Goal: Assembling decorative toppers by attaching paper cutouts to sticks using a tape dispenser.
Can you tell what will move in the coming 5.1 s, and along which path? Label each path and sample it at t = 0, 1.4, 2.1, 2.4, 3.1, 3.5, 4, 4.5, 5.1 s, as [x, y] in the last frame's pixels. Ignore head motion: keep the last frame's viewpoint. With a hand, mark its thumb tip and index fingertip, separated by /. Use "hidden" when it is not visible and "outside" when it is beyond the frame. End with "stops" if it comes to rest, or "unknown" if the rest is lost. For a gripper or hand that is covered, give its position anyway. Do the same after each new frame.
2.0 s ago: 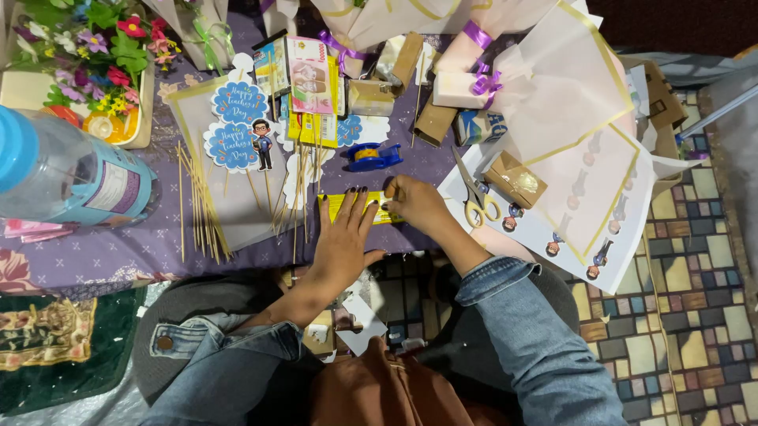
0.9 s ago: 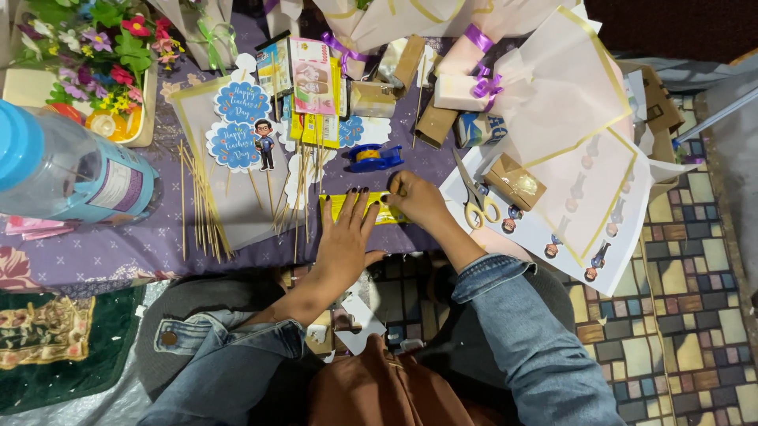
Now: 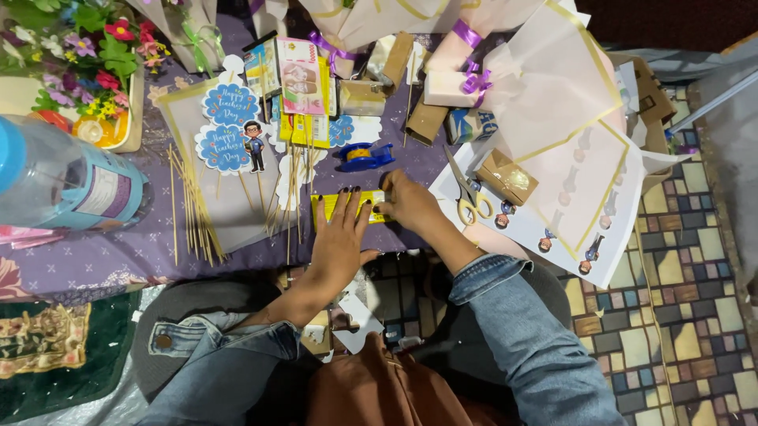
strip of clear tape: hidden hidden hidden hidden [394, 152] [392, 150] [393, 152] [390, 155] [379, 190]
left hand: [378, 252]/[368, 205] [359, 170]/[360, 134] [362, 159]/[366, 139] [363, 159]/[365, 139] [363, 160]/[366, 140] [364, 160]/[364, 140] [364, 162]/[365, 143] [371, 172]/[370, 157] [373, 201]/[370, 198]
right hand: [376, 209]/[387, 190] [398, 142]/[380, 139] [380, 151]/[381, 151] [383, 151]/[384, 151] [395, 150]/[403, 155] [398, 150]/[397, 149] [398, 158]/[399, 157] [401, 160]/[398, 159] [383, 191]/[390, 190]

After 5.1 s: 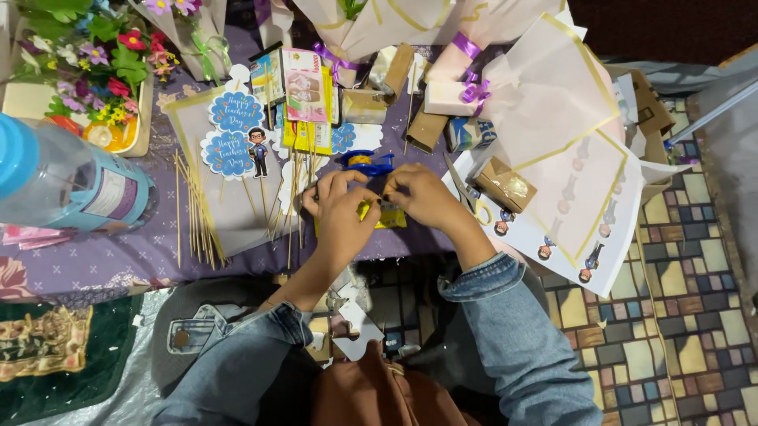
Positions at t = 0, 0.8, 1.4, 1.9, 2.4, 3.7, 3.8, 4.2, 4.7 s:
strip of clear tape: [381, 195] [370, 193] [369, 200] [362, 207] [361, 209] hidden hidden hidden hidden
left hand: [375, 206]/[372, 204] [357, 204]/[357, 201] [347, 234]/[347, 208] [365, 255]/[352, 213] [369, 251]/[354, 212] [371, 261]/[362, 219] [370, 262]/[362, 220] [370, 268]/[361, 225] [368, 217]/[357, 186]
right hand: [385, 196]/[393, 196] [383, 186]/[380, 180] [392, 192]/[388, 190] [372, 205]/[373, 207] [366, 202]/[366, 203] [365, 208]/[364, 194] [364, 206]/[365, 194] [363, 204]/[368, 195] [395, 160]/[395, 160]

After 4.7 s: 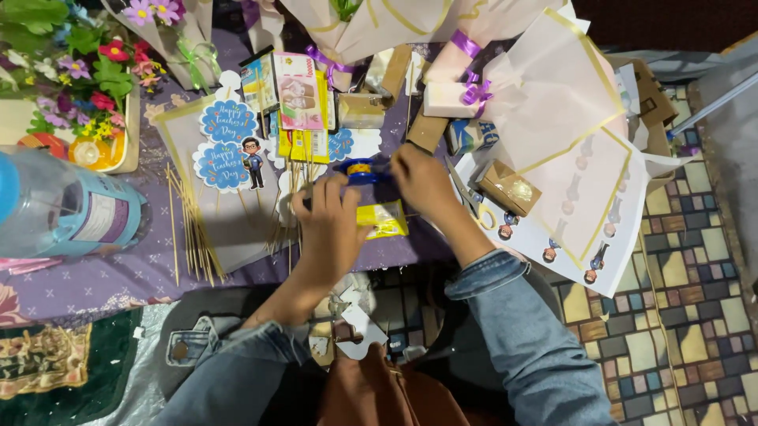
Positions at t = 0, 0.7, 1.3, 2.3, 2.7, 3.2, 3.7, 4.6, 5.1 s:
strip of clear tape: hidden hidden [389, 162] [393, 164] [396, 166] [390, 184] [386, 207] [366, 208] [360, 204]
left hand: [369, 228]/[357, 198] [364, 174]/[371, 153] [363, 172]/[368, 152] [363, 172]/[370, 152] [362, 176]/[370, 155] [378, 200]/[375, 191] [380, 217]/[378, 215] [353, 218]/[353, 213] [331, 219]/[338, 214]
right hand: [395, 166]/[395, 166] [386, 165]/[384, 163] [399, 160]/[404, 160] [400, 165]/[402, 166] [399, 169]/[403, 169] [399, 184]/[401, 184] [390, 202]/[393, 203] [378, 202]/[379, 199] [386, 197]/[384, 195]

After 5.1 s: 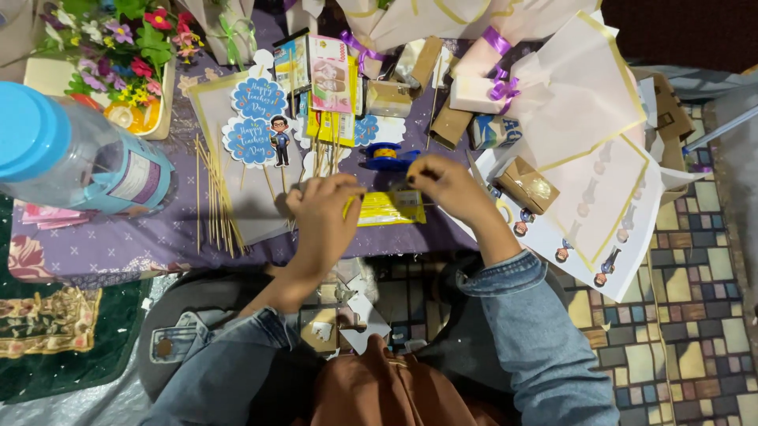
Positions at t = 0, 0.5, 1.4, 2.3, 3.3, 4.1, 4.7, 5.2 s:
strip of clear tape: [386, 186] [378, 201] [373, 201] hidden hidden hidden hidden hidden
left hand: [357, 198]/[364, 194] [379, 250]/[367, 207] [377, 250]/[368, 208] [381, 254]/[374, 214] [389, 268]/[364, 228] [389, 165]/[397, 136] stops
right hand: [412, 181]/[410, 179] [387, 201]/[392, 202] [381, 198]/[384, 195] [384, 200]/[376, 183] [385, 193]/[382, 181] [431, 150]/[413, 145] [408, 151]/[409, 152] [422, 150]/[424, 152]

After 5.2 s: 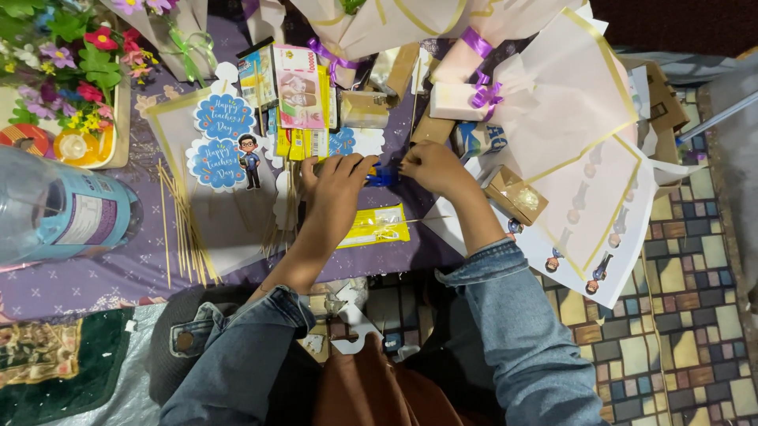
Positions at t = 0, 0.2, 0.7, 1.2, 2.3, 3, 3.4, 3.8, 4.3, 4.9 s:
strip of clear tape: [392, 167] [398, 167] [403, 169] [401, 170] [406, 171] [389, 181] [366, 212] [358, 211] [340, 219] [333, 217]
left hand: [365, 180]/[372, 159] [367, 180]/[373, 160] [366, 179]/[374, 158] [366, 179]/[374, 158] [366, 186]/[373, 159] [364, 225]/[362, 223] [351, 224]/[351, 221] [337, 219]/[338, 216] [316, 228]/[321, 223] [319, 229]/[323, 210]
right hand: [402, 165]/[405, 166] [410, 167]/[414, 169] [415, 170]/[420, 171] [413, 171]/[415, 172] [416, 182]/[420, 182] [410, 184]/[402, 173] [381, 209]/[376, 197] [374, 207]/[372, 206] [361, 222]/[355, 220] [355, 217]/[351, 218]

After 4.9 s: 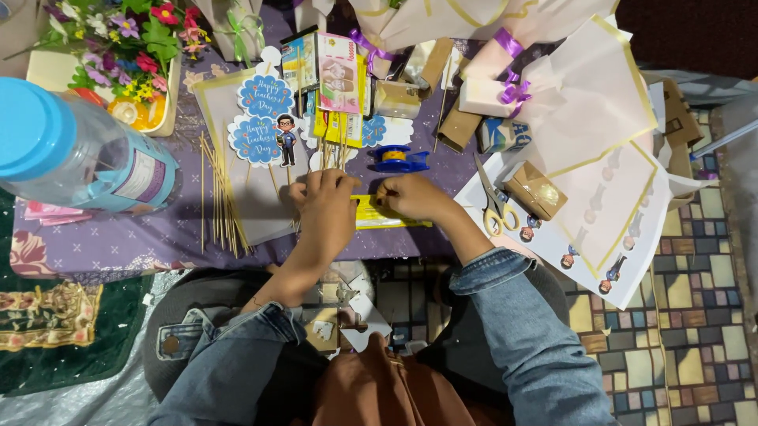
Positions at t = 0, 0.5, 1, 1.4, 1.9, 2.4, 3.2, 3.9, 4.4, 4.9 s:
left hand: [352, 206]/[356, 188] [358, 233]/[365, 204] [371, 271]/[375, 216] [373, 269]/[374, 217] [374, 268]/[375, 216] [378, 271]/[375, 218] [384, 190]/[388, 157] [398, 164]/[408, 141] stops
right hand: [385, 199]/[380, 200] [380, 196]/[381, 195] [378, 200]/[377, 194] [376, 204]/[379, 192] [375, 205]/[380, 184] [377, 200]/[384, 186] [429, 154]/[428, 154] [422, 160]/[419, 154] [418, 155]/[420, 155] [438, 157]/[440, 160]

